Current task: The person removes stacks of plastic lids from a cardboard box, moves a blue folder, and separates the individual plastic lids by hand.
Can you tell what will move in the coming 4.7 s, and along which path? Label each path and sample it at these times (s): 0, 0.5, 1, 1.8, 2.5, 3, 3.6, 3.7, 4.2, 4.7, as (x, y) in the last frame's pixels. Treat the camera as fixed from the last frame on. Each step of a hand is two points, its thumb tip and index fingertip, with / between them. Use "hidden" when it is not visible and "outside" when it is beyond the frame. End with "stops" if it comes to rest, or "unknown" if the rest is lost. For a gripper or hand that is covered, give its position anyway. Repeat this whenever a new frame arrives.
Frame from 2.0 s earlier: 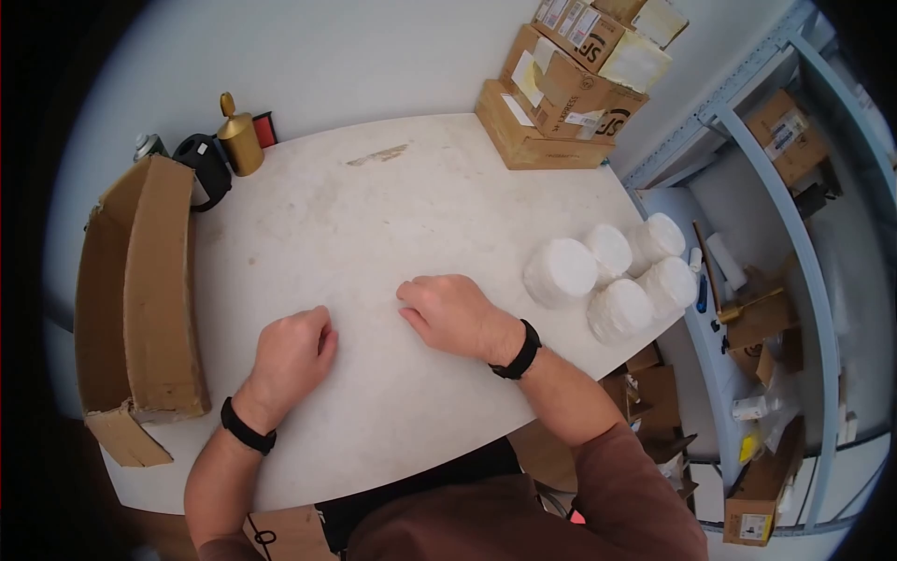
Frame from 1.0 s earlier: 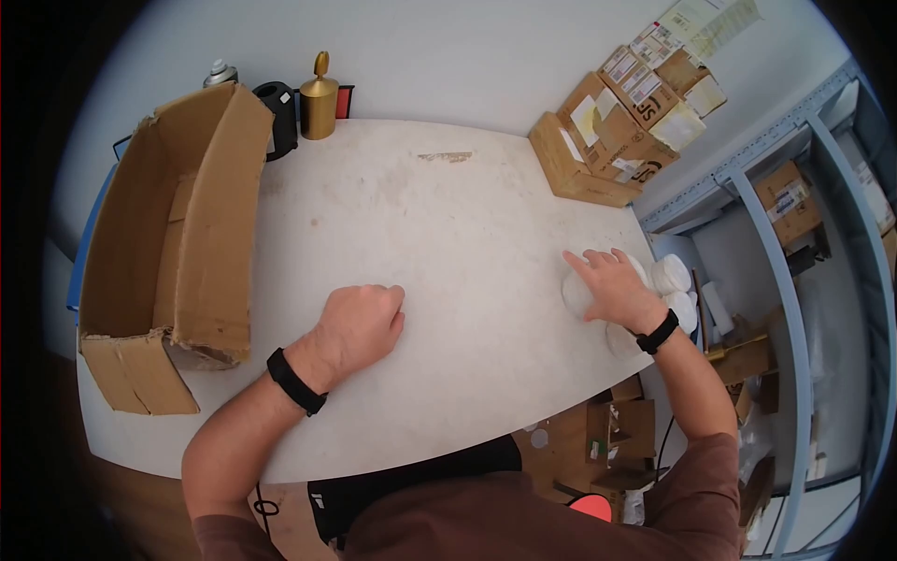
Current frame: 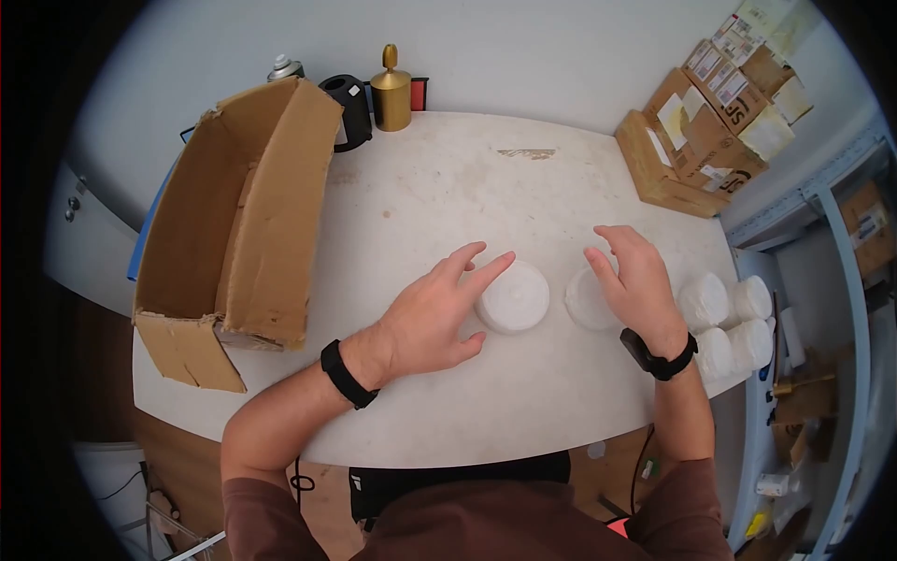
stack of translucent plastic lids: (513, 296) (489, 308) (483, 286) (482, 291) (491, 287) (500, 310) stops
stack of translucent plastic lids: (594, 297) (606, 292) (591, 281) (620, 279) stops
left hand: (474, 331)/(504, 253) (478, 347)/(505, 261) (476, 328)/(486, 245) (472, 332)/(484, 249) (486, 330)/(487, 232) (492, 363)/(501, 246) unknown
right hand: (582, 262)/(595, 224) (525, 319)/(523, 266) (574, 314)/(569, 266) (534, 304)/(516, 250) (520, 311)/(525, 232) (494, 352)/(502, 256) (498, 354)/(502, 260) (497, 352)/(502, 263) (504, 350)/(506, 264) (509, 340)/(507, 260)

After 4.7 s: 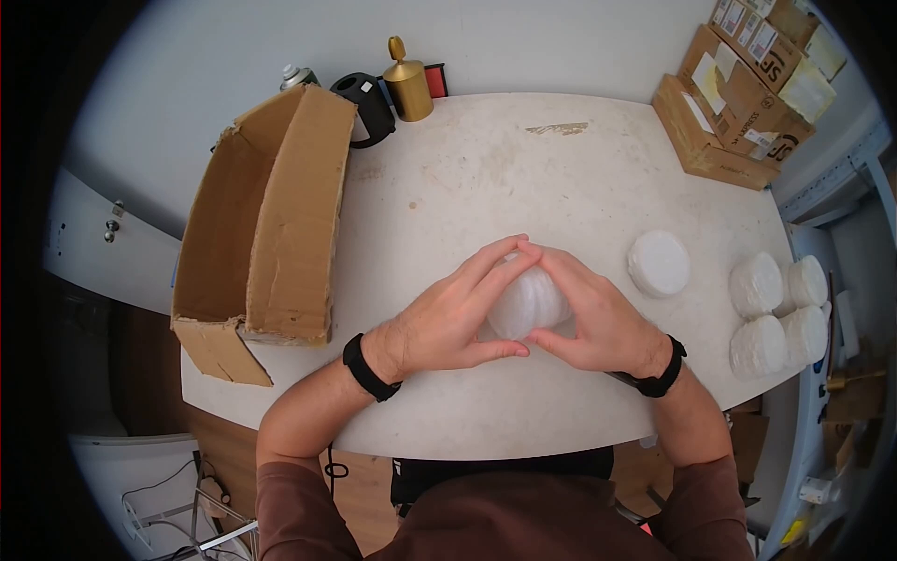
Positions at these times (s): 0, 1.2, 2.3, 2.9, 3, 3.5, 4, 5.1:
stack of translucent plastic lids: (527, 303) (542, 266) (549, 277) (569, 248) (569, 248) (565, 251) (561, 255) (534, 299)
clear plastic lid: hidden hidden (506, 276) (475, 266) (475, 266) (469, 271) stops
left hand: (521, 355)/(537, 249) (519, 337)/(525, 229) (507, 319)/(503, 219) (486, 296)/(472, 232) (488, 293)/(470, 230) (479, 299)/(462, 235) (500, 311)/(500, 232) (513, 353)/(524, 244)
right hand: (534, 332)/(527, 247) (563, 290)/(558, 220) (541, 310)/(540, 232) (581, 263)/(589, 206) (581, 263)/(588, 206) unknown

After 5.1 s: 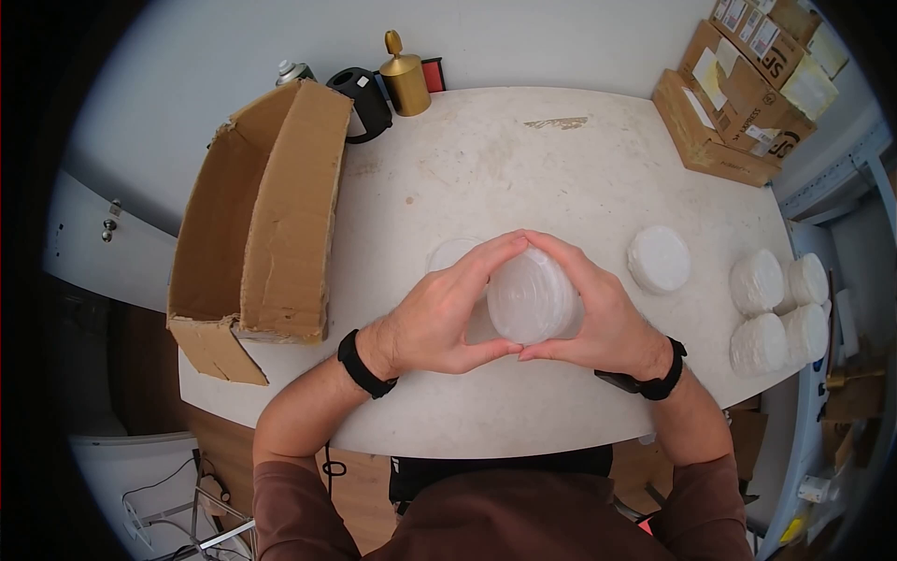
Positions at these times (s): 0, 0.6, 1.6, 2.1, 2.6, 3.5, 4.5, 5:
stack of translucent plastic lids: (533, 296) (532, 295) (531, 289) (537, 276) (532, 282) (570, 246) (565, 250) (562, 251)
left hand: (512, 351)/(522, 239) (511, 353)/(520, 236) (520, 353)/(520, 234) (516, 334)/(501, 301) (510, 336)/(501, 309) (488, 289)/(473, 222) (485, 299)/(495, 251) (480, 299)/(484, 260)
right hand: (521, 355)/(526, 234) (527, 346)/(528, 234) (539, 335)/(538, 220) (538, 321)/(546, 216) (536, 321)/(535, 227) (587, 262)/(586, 205) (581, 265)/(582, 207) (580, 267)/(580, 209)

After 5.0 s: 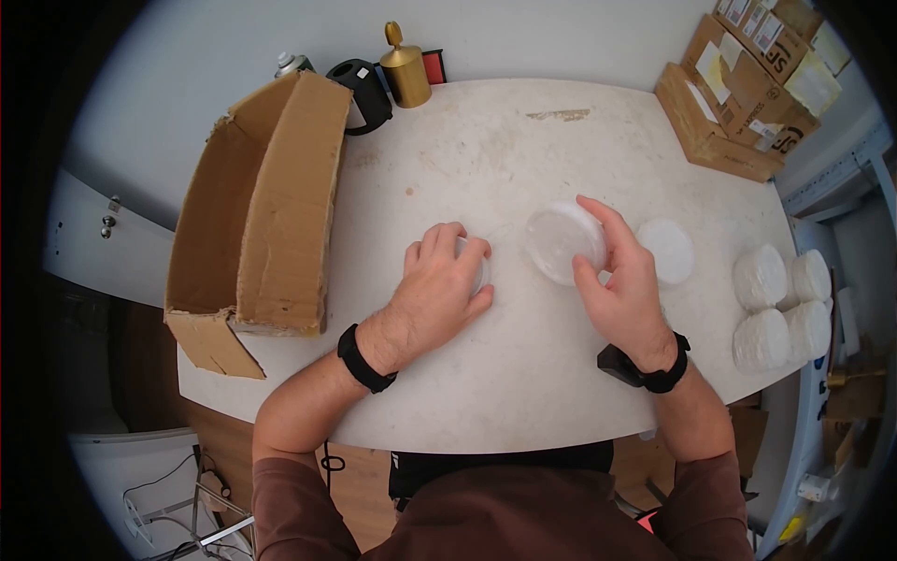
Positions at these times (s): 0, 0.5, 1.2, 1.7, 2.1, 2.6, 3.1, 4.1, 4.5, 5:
stack of translucent plastic lids: (565, 243) (554, 253) (536, 285) (528, 285) (529, 284) (546, 268) (574, 240) stops
clear plastic lid: hidden hidden hidden hidden (520, 288) (520, 279) (472, 251) (464, 266) stops
left hand: (481, 291)/(484, 251) (514, 308)/(514, 215) (513, 335)/(536, 250) (503, 332)/(523, 244) (503, 326)/(530, 245) (503, 314)/(529, 241) (486, 278)/(463, 212) (453, 299)/(453, 228) (464, 294)/(460, 227) (470, 301)/(475, 233)
right hand: (583, 258)/(583, 200) (569, 267)/(574, 204) (520, 339)/(533, 216) (525, 338)/(532, 223) (532, 324)/(528, 223) (559, 295)/(543, 216) (588, 262)/(591, 189) stops

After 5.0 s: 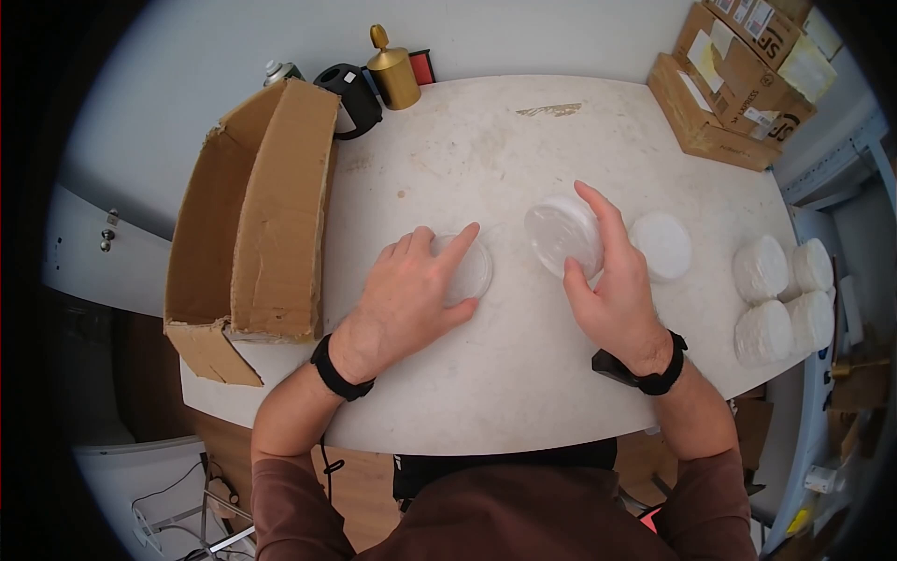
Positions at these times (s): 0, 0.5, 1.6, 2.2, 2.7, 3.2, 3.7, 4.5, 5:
stack of translucent plastic lids: (563, 237) (562, 239) (530, 276) (530, 273) (528, 271) (528, 283) (519, 277) (522, 271) (521, 269)
left hand: (463, 303)/(466, 233) (470, 289)/(498, 254) (513, 325)/(531, 232) (518, 330)/(513, 276) (514, 324)/(504, 312) (513, 339)/(511, 315) (511, 329)/(504, 318) (512, 316)/(502, 313) (507, 311)/(501, 307)
right hand: (579, 261)/(584, 181) (576, 263)/(583, 182) (533, 305)/(535, 219) (516, 329)/(533, 212) (516, 322)/(529, 214) (515, 325)/(522, 231) (523, 319)/(518, 229) (525, 315)/(522, 221) (526, 317)/(522, 217)

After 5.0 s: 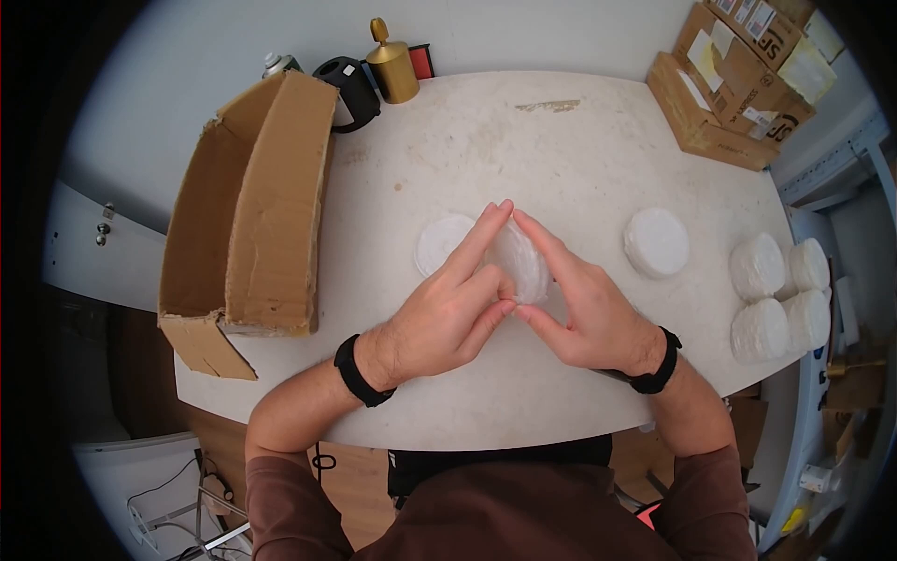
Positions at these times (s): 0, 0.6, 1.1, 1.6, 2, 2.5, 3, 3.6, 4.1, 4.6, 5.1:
stack of translucent plastic lids: (519, 262) (527, 264) (549, 271) (548, 259) (549, 255) (547, 255) (547, 256) (544, 257) (535, 284) (520, 278) (525, 281)
clear plastic lid: hidden hidden (511, 278) (490, 268) (456, 247) stops
left hand: (505, 305)/(498, 300) (507, 309)/(501, 304) (517, 333)/(516, 286) (504, 313)/(502, 242) (460, 267)/(446, 214) (473, 279)/(465, 225) (474, 297)/(497, 233) (488, 322)/(497, 219) (508, 331)/(540, 247) (505, 322)/(519, 225) (513, 335)/(533, 243)
right hand: (523, 311)/(521, 209) (545, 297)/(528, 211) (538, 290)/(532, 222) (550, 274)/(552, 205) (557, 265)/(563, 201) (555, 266)/(559, 203) (555, 265)/(559, 203) (552, 267)/(556, 204) (525, 298)/(527, 219) (515, 325)/(523, 216) (517, 321)/(525, 214)

